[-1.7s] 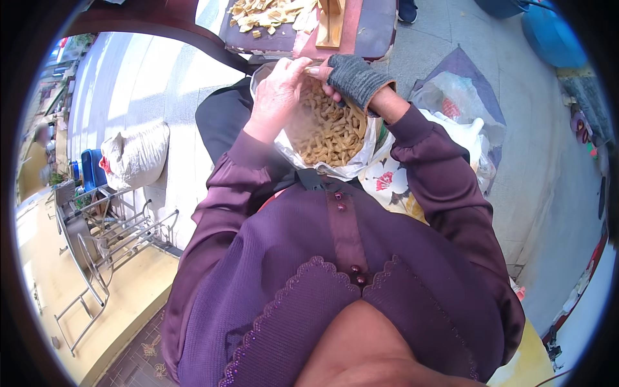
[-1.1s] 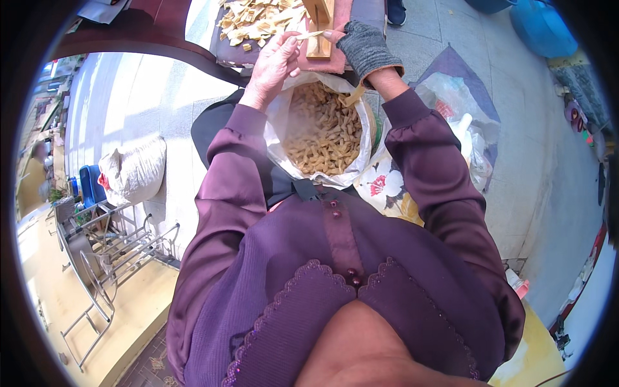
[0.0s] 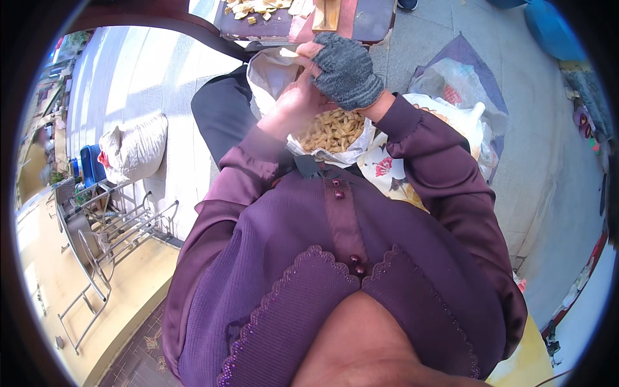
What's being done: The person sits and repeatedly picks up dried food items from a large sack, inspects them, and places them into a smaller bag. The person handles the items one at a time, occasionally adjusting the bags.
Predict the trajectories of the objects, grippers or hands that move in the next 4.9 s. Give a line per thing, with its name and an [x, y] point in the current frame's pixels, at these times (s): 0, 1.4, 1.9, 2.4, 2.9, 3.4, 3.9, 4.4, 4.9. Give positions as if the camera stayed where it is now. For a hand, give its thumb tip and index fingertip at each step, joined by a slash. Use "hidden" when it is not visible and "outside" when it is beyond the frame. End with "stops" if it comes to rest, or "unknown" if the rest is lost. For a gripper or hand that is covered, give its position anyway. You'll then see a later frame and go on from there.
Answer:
pale dried tofu-skin strip: [293, 54] [303, 43] [311, 32] [307, 38] [295, 55] [326, 1] [283, 45] [289, 42] [318, 44]
left hand: [320, 70]/[335, 71] [296, 45]/[302, 35] [314, 44]/[319, 34] [298, 43]/[291, 19] [290, 51]/[291, 43] [281, 11]/[308, 16] [274, 33]/[290, 32] [289, 33]/[295, 33] [318, 52]/[331, 50]
right hand: [304, 62]/[300, 48] [307, 48]/[309, 35] [315, 27]/[321, 37] [320, 28]/[332, 37] [296, 63]/[306, 66] [324, 19]/[329, 15] [301, 64]/[310, 70] [313, 40]/[315, 43] [320, 43]/[312, 30]

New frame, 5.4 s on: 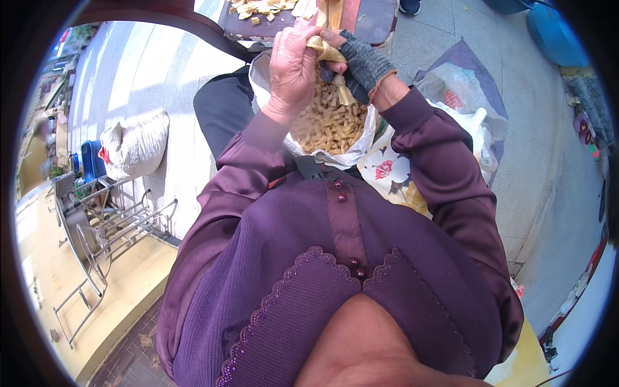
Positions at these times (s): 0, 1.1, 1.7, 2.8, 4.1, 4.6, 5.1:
pale dried tofu-skin strip: [327, 52] [306, 45] [327, 25] [317, 18] [333, 0] [331, 17] [329, 6]
left hand: [319, 42]/[321, 30] [302, 35]/[307, 26] [291, 30]/[292, 22] [303, 22]/[307, 16] [314, 24]/[313, 39] [322, 24]/[324, 27] [318, 8]/[320, 9]
right hand: [323, 32]/[315, 43] [312, 48]/[311, 55] outside/[360, 11] [325, 31]/[340, 27] outside/[345, 7] [334, 8]/[339, 19] [335, 2]/[340, 5]

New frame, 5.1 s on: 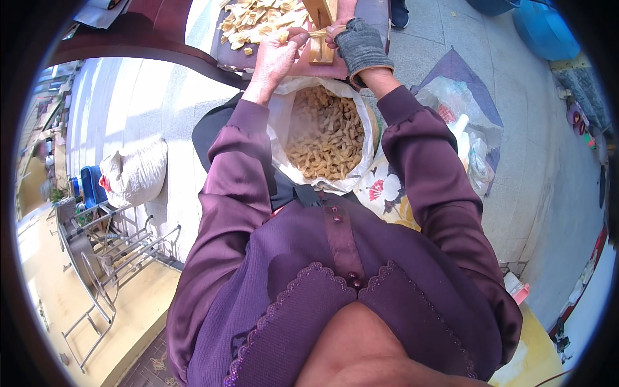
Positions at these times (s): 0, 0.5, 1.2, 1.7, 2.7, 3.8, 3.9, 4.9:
pale dried tofu-skin strip: [317, 34] [279, 49] [290, 102] hidden hidden hidden hidden hidden
translucent plastic bag: [453, 106] [453, 106] [453, 106] [453, 106] [453, 106] [453, 106] [453, 106] [531, 161]
left hand: [307, 37]/[309, 37] [290, 46]/[294, 45] [280, 61]/[288, 68] [302, 122]/[298, 109] [302, 147]/[306, 133] [433, 90]/[438, 75] [466, 101]/[473, 88] [530, 168]/[526, 161]
right hand: [323, 29]/[328, 31] [330, 53]/[344, 52] [291, 83]/[299, 95] [332, 89]/[330, 91] [350, 124]/[353, 118] [401, 238]/[404, 236] [396, 244]/[397, 242] [574, 160]/[565, 151]

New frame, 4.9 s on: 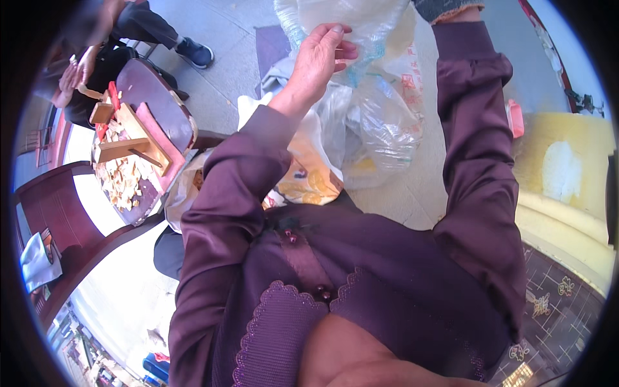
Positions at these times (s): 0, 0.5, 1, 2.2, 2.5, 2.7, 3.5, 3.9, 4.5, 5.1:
white sack of dried knots: [189, 189] [189, 189] [189, 189] [189, 189] [189, 189] [189, 189] [232, 190] [238, 193] [259, 184] [246, 176]
translucent plastic bag: [353, 29] [283, 55] [267, 81] [267, 137] [277, 155] [286, 152] [291, 127] [278, 129] [323, 98] [309, 103]
left hand: [346, 38]/[346, 37] [221, 149]/[224, 145] [200, 208]/[200, 201] [217, 143]/[219, 131] [227, 157]/[243, 153] [242, 122]/[258, 124] [201, 215]/[192, 214] [210, 232]/[207, 221] [205, 212]/[201, 199] [184, 213]/[184, 203]
right hand: outside [290, 33]/[302, 31] [270, 71]/[286, 47] [271, 162]/[280, 146] [309, 132]/[313, 121] [286, 153]/[298, 109] [307, 95]/[318, 90] [286, 118]/[294, 108] [292, 110]/[297, 103] [305, 101]/[324, 95]

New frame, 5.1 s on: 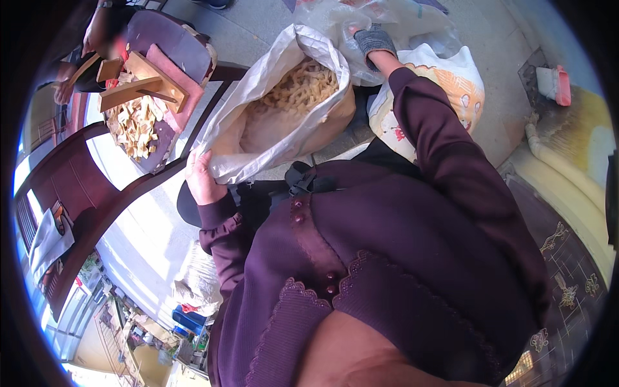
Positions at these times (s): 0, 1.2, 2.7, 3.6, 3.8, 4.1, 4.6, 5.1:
white sack of dried knots: [282, 106] [311, 105] [282, 127] [269, 132] [272, 133] [271, 132] [260, 149] [265, 142]
translucent plastic bag: [353, 29] [326, 26] [303, 85] [326, 59] [325, 58] [321, 58] [309, 63] [339, 39]
left hand: [209, 153]/[208, 141] [291, 1]/outside [271, 69]/[261, 58] [254, 128]/[223, 117] [253, 152]/[232, 142] [239, 133]/[237, 122] [218, 147]/[212, 137] [227, 138]/[210, 129]
right hand: [350, 25]/[371, 22] [360, 58]/[365, 47] [339, 138]/[345, 135] [343, 128]/[350, 120] [343, 128]/[344, 119] [346, 121]/[340, 109] [337, 102]/[345, 102] [358, 25]/[361, 25]

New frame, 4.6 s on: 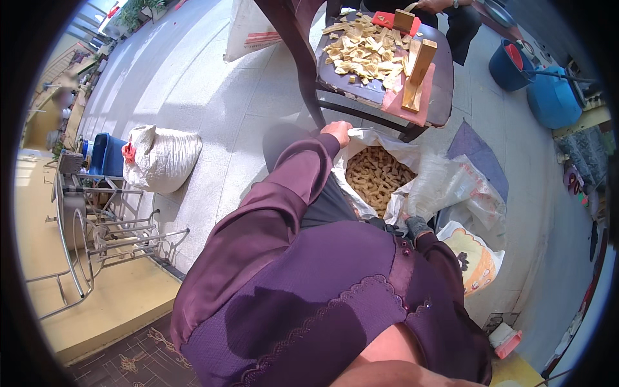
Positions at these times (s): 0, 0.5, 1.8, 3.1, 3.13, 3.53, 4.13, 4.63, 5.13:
white sack of dried knots: [375, 176] [389, 180] [378, 170] stops
translucent plastic bag: [440, 184] [466, 197] [500, 213] [469, 164] [469, 164] hidden hidden hidden hidden
large white woven sack of dried strips: [253, 27] [253, 27] [253, 27] [239, 80] [241, 80] [226, 81] [215, 111] [242, 107] [249, 117]
left hand: [357, 137]/[362, 129] [373, 145]/[374, 127] [398, 208]/[397, 204] [308, 85]/[310, 80] [306, 86]/[305, 80] [233, 117]/[242, 113] [258, 137]/[262, 136] [289, 140]/[286, 132] [303, 154]/[299, 148]
right hand: [410, 215]/[409, 220] [475, 202]/[472, 202] [486, 255]/[489, 260] [374, 146]/[371, 136] [364, 141]/[360, 130] [287, 95]/[263, 81] [271, 149]/[270, 148] [286, 184]/[286, 180] [295, 182]/[291, 177]

